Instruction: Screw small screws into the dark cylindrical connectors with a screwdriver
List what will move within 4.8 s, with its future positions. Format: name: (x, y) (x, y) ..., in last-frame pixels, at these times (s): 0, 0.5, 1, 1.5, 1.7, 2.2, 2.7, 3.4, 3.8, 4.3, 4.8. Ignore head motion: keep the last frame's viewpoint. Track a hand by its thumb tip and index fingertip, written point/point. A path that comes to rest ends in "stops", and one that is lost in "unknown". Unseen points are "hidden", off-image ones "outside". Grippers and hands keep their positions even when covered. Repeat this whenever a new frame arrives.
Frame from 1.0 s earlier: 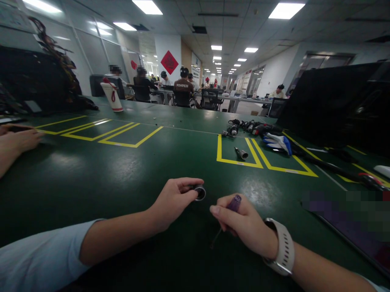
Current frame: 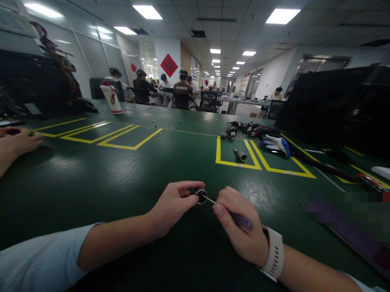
purple-handled screwdriver: (230, 213) (224, 229) (224, 232) (212, 159) (211, 155) (212, 159) (211, 165) stops
dark cylindrical connector: (199, 195) (197, 199) (197, 197) (189, 150) (191, 148) (194, 154) (196, 158) stops
left hand: (203, 199)/(207, 185) (197, 197)/(209, 187) (197, 195)/(209, 187) (193, 152)/(191, 143) (196, 155)/(195, 142) (203, 160)/(199, 155) (201, 161)/(199, 161) stops
right hand: (216, 207)/(219, 222) (210, 223)/(210, 233) (210, 224)/(209, 233) (216, 154)/(211, 158) (216, 150)/(212, 155) (216, 155)/(212, 159) (206, 163)/(202, 167) (209, 162)/(207, 168) (215, 159)/(213, 162) (213, 160)/(212, 164) (213, 160)/(210, 163)

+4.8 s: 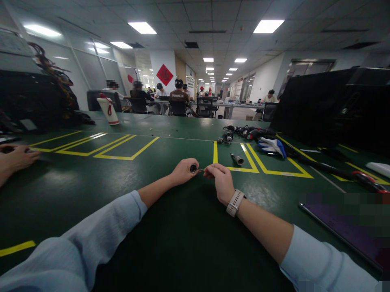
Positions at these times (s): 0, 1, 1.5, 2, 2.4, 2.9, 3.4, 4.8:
right hand: (208, 168)/(205, 172) (209, 168)/(207, 171) (202, 171)/(200, 178) (209, 167)/(205, 173) (208, 168)/(205, 174) (207, 169)/(203, 174) (206, 169)/(203, 177) (209, 166)/(206, 170)

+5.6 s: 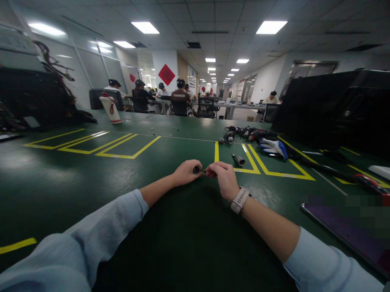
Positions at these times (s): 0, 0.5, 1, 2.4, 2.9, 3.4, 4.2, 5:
purple-handled screwdriver: (209, 171) (209, 171) (210, 170) (236, 161) (244, 154) (216, 174) (217, 214) (229, 221)
dark cylindrical connector: (196, 170) (196, 169) (195, 169) (216, 161) (226, 165) (222, 165) stops
dark cylindrical connector: (239, 161) (239, 161) (239, 161) (239, 157) (245, 154) (212, 175) (205, 225) (187, 222)
left hand: (204, 174)/(200, 173) (204, 174)/(200, 172) (204, 173)/(200, 172) (222, 167)/(221, 160) (232, 173)/(232, 160) (206, 202)/(205, 189) (200, 258)/(201, 238) (185, 242)/(195, 225)
right hand: (210, 166)/(207, 171) (209, 166)/(206, 173) (213, 165)/(210, 168) (236, 156)/(236, 156) (237, 157)/(242, 155) (206, 179)/(213, 175) (205, 241)/(207, 216) (221, 204)/(225, 224)

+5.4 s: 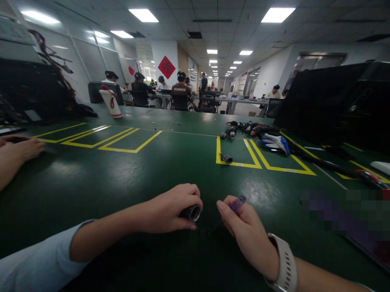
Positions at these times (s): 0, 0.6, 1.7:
left hand: (193, 228)/(200, 217) (198, 219)/(207, 209) (195, 226)/(209, 221)

